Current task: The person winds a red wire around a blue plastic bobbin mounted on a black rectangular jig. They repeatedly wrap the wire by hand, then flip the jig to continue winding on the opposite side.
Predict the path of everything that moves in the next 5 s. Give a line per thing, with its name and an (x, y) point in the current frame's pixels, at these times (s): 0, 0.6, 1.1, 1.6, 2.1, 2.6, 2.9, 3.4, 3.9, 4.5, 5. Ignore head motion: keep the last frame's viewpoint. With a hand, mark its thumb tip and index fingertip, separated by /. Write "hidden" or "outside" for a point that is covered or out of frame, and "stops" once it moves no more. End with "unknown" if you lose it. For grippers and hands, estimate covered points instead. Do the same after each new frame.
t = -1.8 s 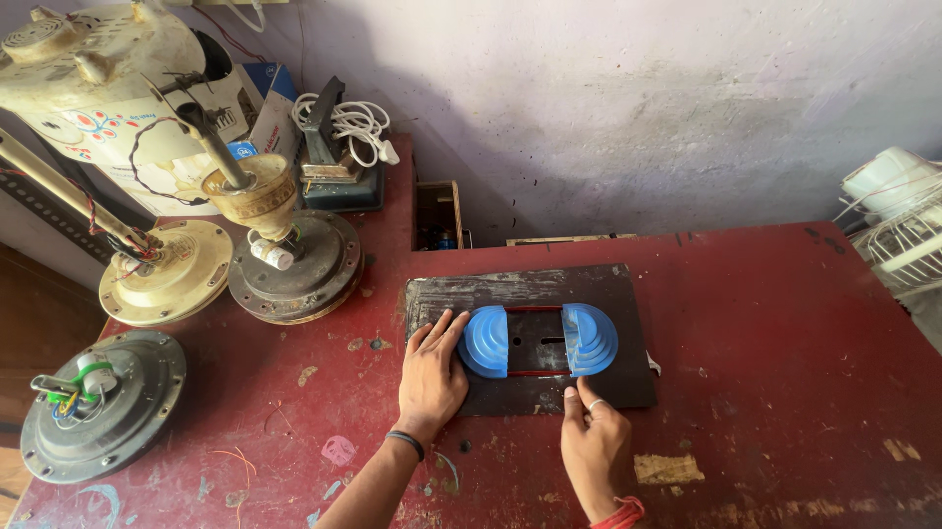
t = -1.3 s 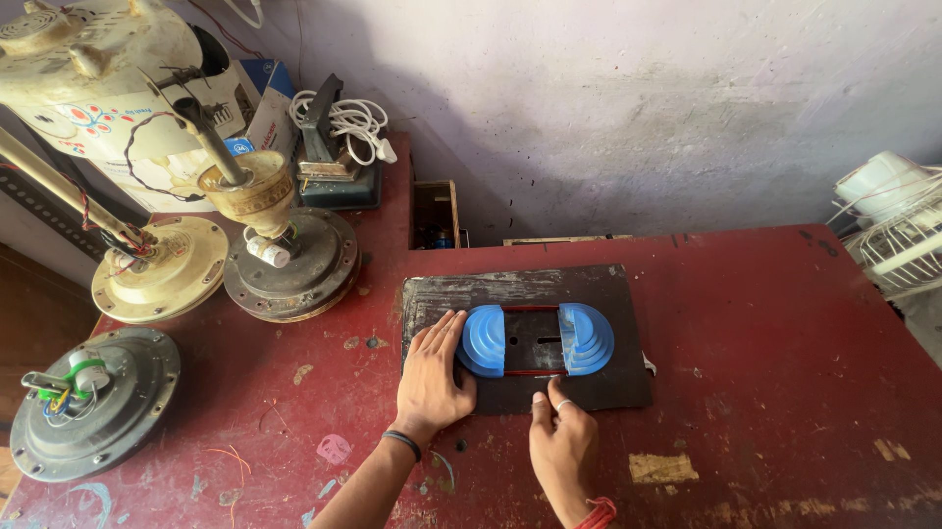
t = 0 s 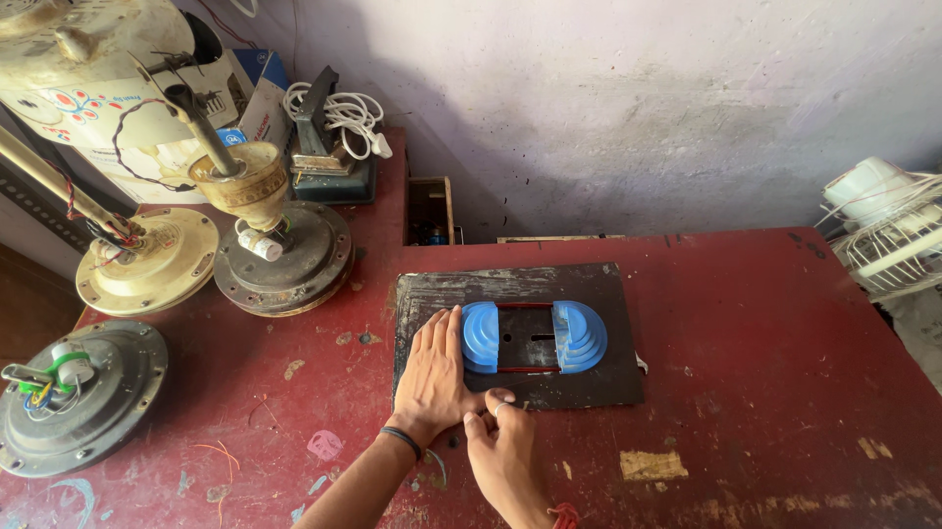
thin red wire: (508, 373) (499, 374) (493, 377) (509, 376) (536, 366) (580, 374) (579, 376) (576, 347) (612, 327) (606, 317) (607, 357)
left hand: (509, 394)/(448, 306) (504, 379)/(454, 308) (474, 381)/(458, 309) (473, 377)/(462, 311) (450, 363)/(457, 313) (446, 344)/(456, 323) (447, 348)/(459, 319) (502, 385)/(469, 306) (497, 380)/(467, 306) stops
right hand: (470, 416)/(476, 412) (464, 423)/(471, 399) (470, 420)/(480, 386) (540, 388)/(531, 395) (499, 315)/(506, 318) (485, 285)/(513, 277) (497, 297)/(535, 288) (544, 260)/(557, 269) (568, 274)/(574, 283) (603, 305)/(592, 308) (621, 356)/(614, 343)

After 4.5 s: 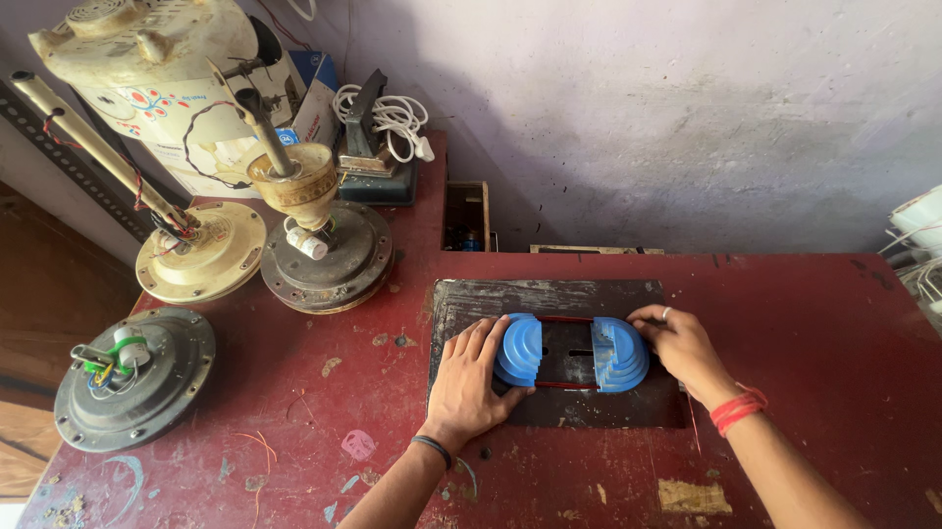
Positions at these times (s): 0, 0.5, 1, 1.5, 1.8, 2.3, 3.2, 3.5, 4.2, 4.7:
thin red wire: (642, 335) (640, 376) (605, 392) (577, 387) (560, 386) (547, 385) (541, 385) (539, 386) (541, 375) (506, 308)
left hand: (529, 391)/(503, 313) (528, 389)/(501, 313) (527, 391)/(498, 314) (528, 400)/(494, 313) (532, 405)/(493, 312) (538, 413)/(488, 312) (525, 397)/(493, 315) (508, 387)/(496, 316) (498, 386)/(495, 320) (474, 362)/(487, 321)
right hand: (640, 323)/(627, 324) (656, 377)/(649, 363) (619, 406)/(618, 400) (581, 408)/(591, 397) (540, 418)/(563, 401) (508, 433)/(543, 405) (446, 472)/(468, 466) (512, 438)/(514, 417) (554, 379)/(554, 380) (513, 295)/(519, 293)

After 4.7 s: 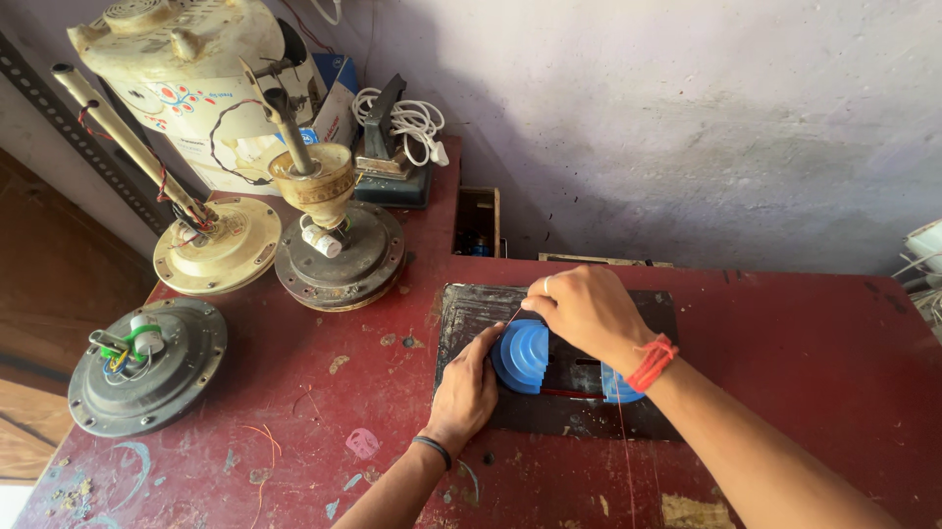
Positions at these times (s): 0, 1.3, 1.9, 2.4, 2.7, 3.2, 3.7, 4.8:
thin red wire: (517, 313) (617, 397) (652, 348) (630, 333) (646, 338) (657, 367) (646, 392) (553, 394)
left hand: (483, 366)/(497, 325) (494, 389)/(504, 321) (531, 402)/(515, 325) (532, 398)/(513, 322) (531, 396)/(514, 322) (531, 394)/(514, 320) (531, 392)/(512, 320) (543, 417)/(503, 319)
right hand: (525, 300)/(530, 298) (570, 310)/(594, 315) (616, 268)/(604, 284) (632, 325)/(634, 325) (644, 331)/(641, 334) (664, 365)/(660, 364) (659, 389)/(653, 384) (516, 441)/(544, 418)

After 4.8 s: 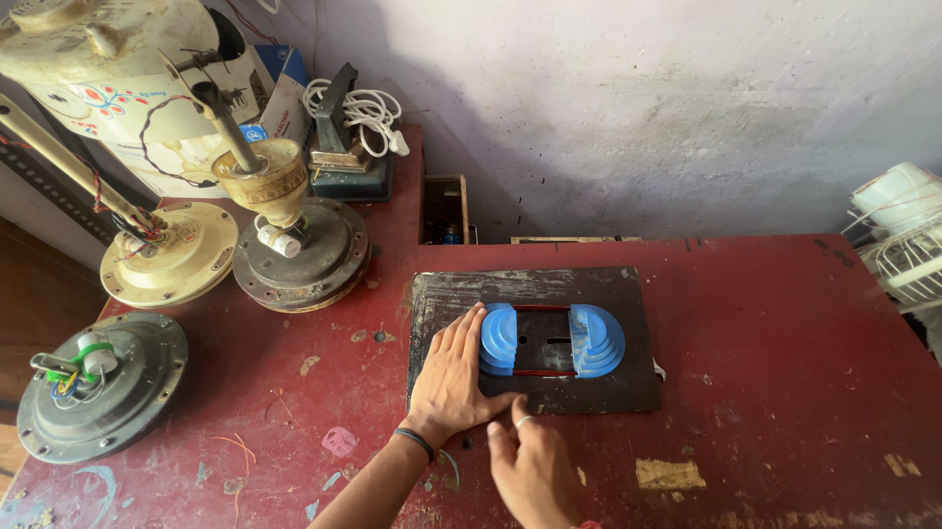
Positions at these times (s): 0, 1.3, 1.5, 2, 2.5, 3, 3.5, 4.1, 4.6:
thin red wire: (530, 375) (505, 394) (513, 379) (522, 313) (550, 306) (548, 309) (562, 308) (620, 318) (628, 347)
left hand: (520, 398)/(475, 305) (487, 376)/(480, 314) (483, 376)/(480, 314) (462, 359)/(473, 309) (464, 338)/(473, 310) stops
right hand: (496, 425)/(523, 400) (524, 412)/(511, 419) (542, 390)/(526, 401) (549, 304)/(546, 298) (533, 266)/(550, 261) (535, 274)/(571, 279) (573, 291)/(591, 288) (624, 314)/(627, 315) (639, 357)/(631, 339)

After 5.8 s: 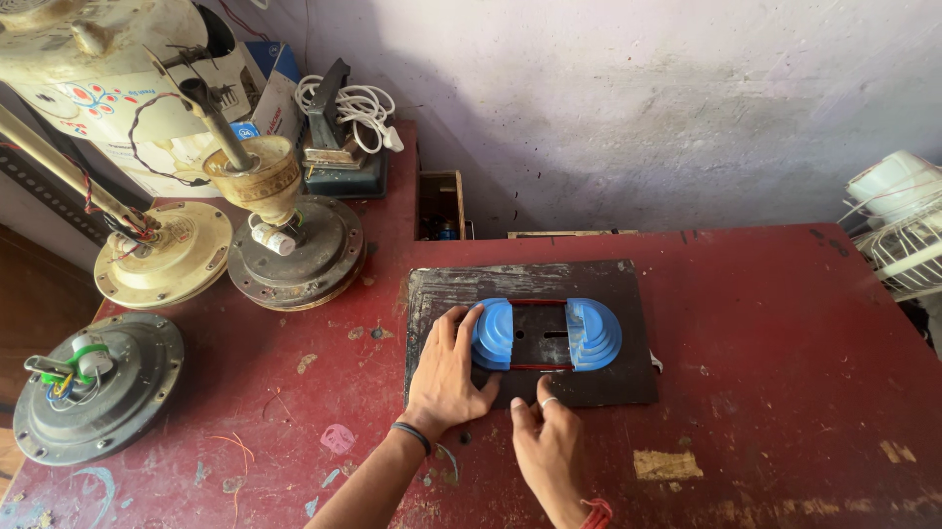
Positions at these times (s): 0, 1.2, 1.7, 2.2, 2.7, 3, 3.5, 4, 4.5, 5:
thin red wire: (542, 369) (520, 368) (506, 397) (484, 360) (512, 298) (537, 298) (540, 302) (543, 301) (562, 301) (612, 315)
left hand: (497, 376)/(477, 302) (493, 375)/(474, 307) (491, 374)/(475, 309) (479, 370)/(475, 312) (458, 354)/(468, 308) (456, 334)/(463, 307) (457, 326)/(459, 312) stops
right hand: (516, 401)/(543, 377) (480, 420)/(483, 395) (530, 408)/(507, 423) (514, 352)/(493, 374) (542, 277)/(544, 274) (527, 262)/(536, 259) (527, 272)/(570, 276) (535, 276)/(583, 287) (586, 291)/(603, 296) (618, 312)/(620, 314)

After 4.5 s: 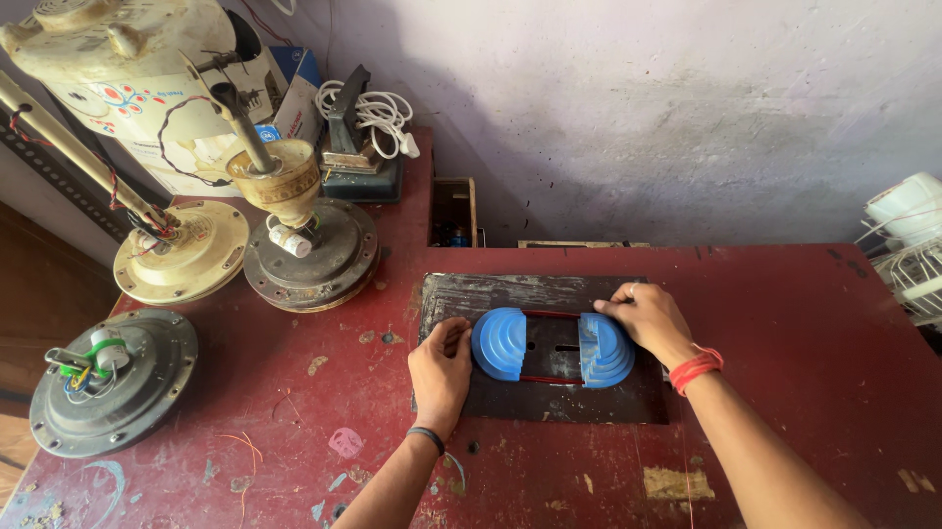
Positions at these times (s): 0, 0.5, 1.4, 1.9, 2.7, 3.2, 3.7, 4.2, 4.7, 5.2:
thin red wire: (574, 314) (624, 330) (634, 354) (634, 368) (553, 381) (542, 379) (538, 379) (541, 365) (529, 311) (567, 310)
left hand: (467, 332)/(464, 322) (465, 333)/(464, 323) (469, 362)/(473, 317) (475, 361)/(476, 320) (509, 406)/(480, 316) (520, 400)/(478, 316) (499, 386)/(474, 319) (470, 363)/(469, 323) (464, 359)/(471, 327) (469, 348)/(469, 332)
right hand: (598, 305)/(615, 311) (630, 328)/(632, 330) (640, 356)/(634, 335) (640, 371)/(638, 352) (519, 417)/(556, 390) (444, 443)/(463, 427) (452, 424)/(466, 433) (594, 374)/(574, 387) (578, 290)/(579, 278) (576, 276)/(592, 278)

